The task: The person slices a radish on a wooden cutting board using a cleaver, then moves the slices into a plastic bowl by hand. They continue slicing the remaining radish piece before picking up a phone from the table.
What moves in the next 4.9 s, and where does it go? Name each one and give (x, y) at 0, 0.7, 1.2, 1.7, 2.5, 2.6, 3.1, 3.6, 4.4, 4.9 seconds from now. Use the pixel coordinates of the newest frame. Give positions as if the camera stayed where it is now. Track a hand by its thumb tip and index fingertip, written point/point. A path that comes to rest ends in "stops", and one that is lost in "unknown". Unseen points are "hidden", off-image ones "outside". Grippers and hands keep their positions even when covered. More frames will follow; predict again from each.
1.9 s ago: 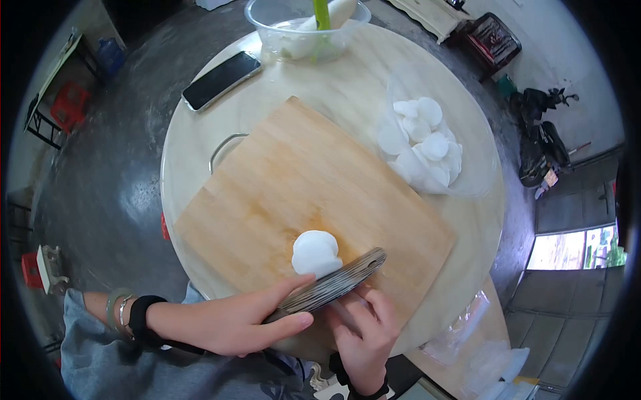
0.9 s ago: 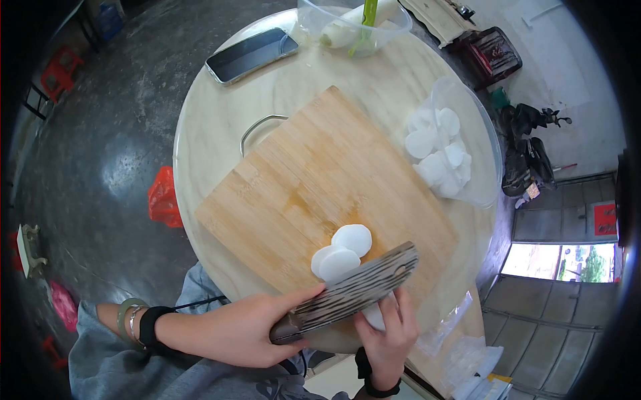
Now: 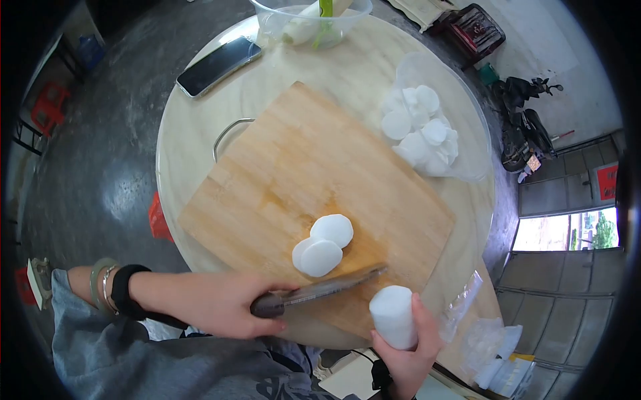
cleaver with striped blade: (322, 288) (328, 258) (361, 280) (369, 292) (372, 292) (372, 291) (358, 295) (335, 316) (358, 300) (360, 290)
peeled white radish piece: (394, 316) (373, 298) (355, 267) (354, 271) (353, 270) (354, 272) (353, 270) (356, 270) (353, 267) (367, 290)
left hand: (285, 334)/(299, 291) (282, 311)/(308, 256) (303, 337)/(335, 262) (304, 344)/(335, 267) (299, 339)/(337, 275) (301, 338)/(338, 272) (291, 348)/(317, 270) (259, 362)/(291, 293) (285, 354)/(307, 279) (301, 349)/(323, 271)
right hand: (376, 332)/(416, 296) (363, 311)/(389, 276) (346, 307)/(371, 269) (350, 305)/(358, 282) (356, 308)/(385, 271) (356, 310)/(377, 277) (369, 292)/(377, 279) (350, 296)/(367, 280) (351, 303)/(370, 292) (373, 332)/(376, 320)

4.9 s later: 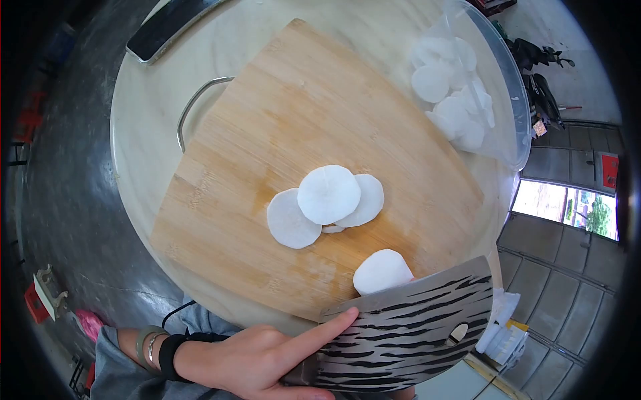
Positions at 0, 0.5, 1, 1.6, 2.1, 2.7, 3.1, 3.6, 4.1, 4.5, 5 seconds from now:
cleaver with striped blade: (401, 332) (400, 332) (370, 337) (365, 337) (370, 329) (382, 313) (390, 312) (394, 306) (392, 298) (375, 317) (354, 316)
peeled white radish piece: (384, 274) (382, 277) (383, 276) (384, 275) (384, 274) (387, 272) (397, 290) (408, 312) (412, 307) (407, 314) (404, 315)
round radish slice: hidden hidden hidden hidden hidden hidden (382, 267) (377, 264) (357, 246) stops
left hand: outside/(351, 304) outside/(352, 305) (302, 398)/(313, 312) outside/(306, 314) (312, 399)/(312, 311) (337, 388)/(327, 299) (353, 382)/(339, 306) (384, 359)/(360, 305) (392, 348)/(364, 303) (363, 370)/(359, 307) (351, 365)/(370, 312)
right hand: (390, 320)/(394, 308) (369, 316)/(369, 307) (378, 316)/(399, 300) (378, 310)/(394, 303) (381, 309)/(398, 293) (397, 303)/(414, 285) (391, 308)/(406, 291) (400, 304)/(404, 290) (391, 300)/(404, 289) (388, 302)/(408, 291) (384, 300)/(404, 292)

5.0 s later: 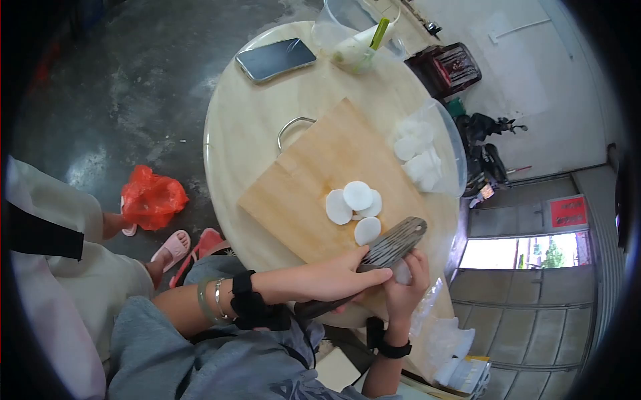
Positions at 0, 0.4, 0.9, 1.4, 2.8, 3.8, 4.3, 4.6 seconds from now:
cleaver with striped blade: (383, 252) (380, 253) (381, 251) (382, 254) (416, 255) (417, 264) stops
peeled white radish piece: (402, 270) (398, 272) (400, 269) (401, 270) (384, 250) (376, 257) (379, 255) (387, 250)
left hand: (392, 274)/(385, 261) (388, 272)/(379, 270) (387, 274)/(378, 255) (387, 276)/(380, 262) (395, 303)/(398, 242) (392, 311)/(392, 248) (392, 311)/(395, 247) (393, 308)/(398, 244)
right hand: (386, 265)/(401, 251) (383, 267)/(398, 255) (384, 265)/(400, 250) (386, 265)/(402, 252) (392, 275)/(400, 264) (376, 290)/(397, 272) (380, 285)/(408, 264) (389, 275)/(417, 253)

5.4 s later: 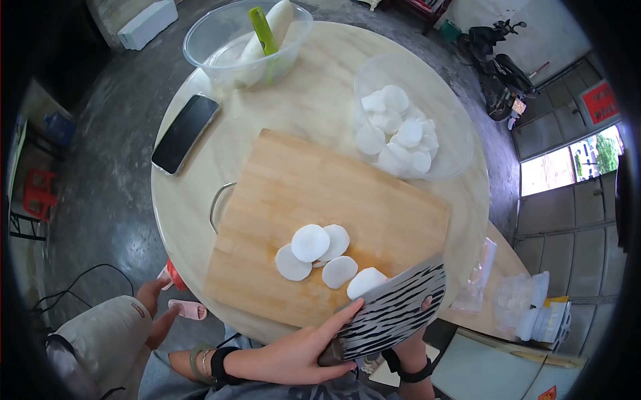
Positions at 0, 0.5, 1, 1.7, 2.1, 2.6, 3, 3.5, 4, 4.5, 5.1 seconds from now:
left hand: (354, 364)/(361, 296) (354, 368)/(357, 303) (357, 364)/(359, 294) (358, 363)/(357, 294) (360, 364)/(358, 294) (357, 366)/(357, 295) (353, 367)/(353, 299) (354, 367)/(353, 299) (357, 368)/(353, 299) (357, 370)/(353, 301) (352, 372)/(350, 308)
right hand: (374, 309)/(388, 294) (378, 304)/(385, 294) (393, 302)/(390, 293) (407, 301)/(395, 293) (403, 302)/(393, 291) (397, 308)/(393, 296) (389, 305)/(389, 291) (381, 302)/(385, 287) (385, 300)/(388, 286) (375, 307)/(387, 289) (374, 305)/(386, 290)

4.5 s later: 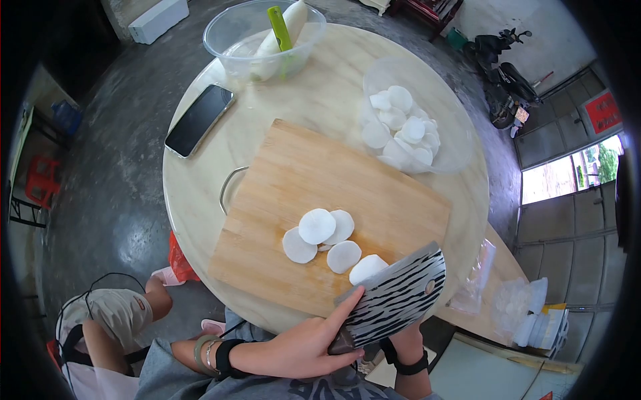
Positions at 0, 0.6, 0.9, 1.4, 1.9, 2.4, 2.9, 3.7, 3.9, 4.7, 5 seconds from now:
cleaver with striped blade: (389, 301) (382, 298) (375, 300) (358, 305) (351, 309) (360, 311) (362, 302) (369, 284) (371, 281) (369, 266) (374, 265)
peeled white radish piece: (371, 271) (369, 272) (367, 273) (369, 273) (369, 272) (370, 271) (368, 267) (399, 282) (406, 280) (409, 285) (410, 285)
left hand: (360, 355)/(357, 286) (354, 358)/(354, 293) (346, 355)/(347, 289) (325, 355)/(334, 298) (316, 356)/(322, 299) (326, 359)/(325, 303) (332, 347)/(328, 296) (354, 324)/(340, 288) (358, 322)/(344, 289) (359, 291)/(349, 296) (360, 287)/(353, 297)

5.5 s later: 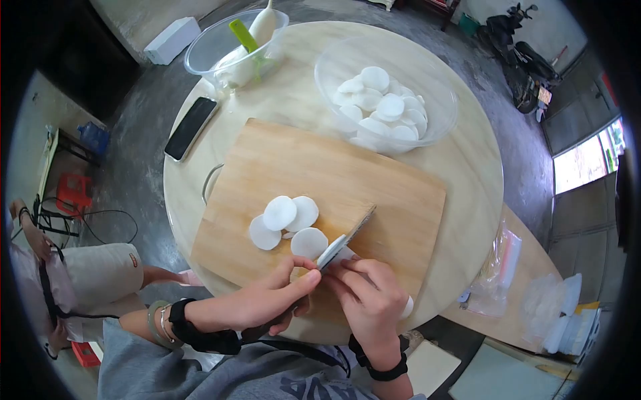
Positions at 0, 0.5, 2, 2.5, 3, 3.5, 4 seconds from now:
cleaver with striped blade: (333, 252) (329, 252) (295, 264) (299, 264) (298, 262) (285, 256) (266, 238)
peeled white radish piece: (371, 280) (358, 272) (342, 276) (339, 279) (337, 277) stops
round radish slice: (279, 212) (279, 212) (279, 212) (279, 212) (279, 212) (269, 195) (270, 188)
round radish slice: (303, 213) (303, 213) (303, 213) (303, 213) (303, 213) (291, 184) (289, 176)
round radish slice: (309, 244) (309, 244) (309, 244) (309, 244) (309, 244) (302, 224) (302, 217)
round radish slice: (332, 251) (330, 240) (292, 222) (292, 222) (292, 222) (288, 202) (292, 195)
left hand: (316, 271)/(316, 275) (312, 283)/(317, 260) (273, 307)/(289, 259) (274, 297)/(293, 271) (273, 287)/(295, 259) (257, 282)/(277, 260) (222, 279)/(248, 242)

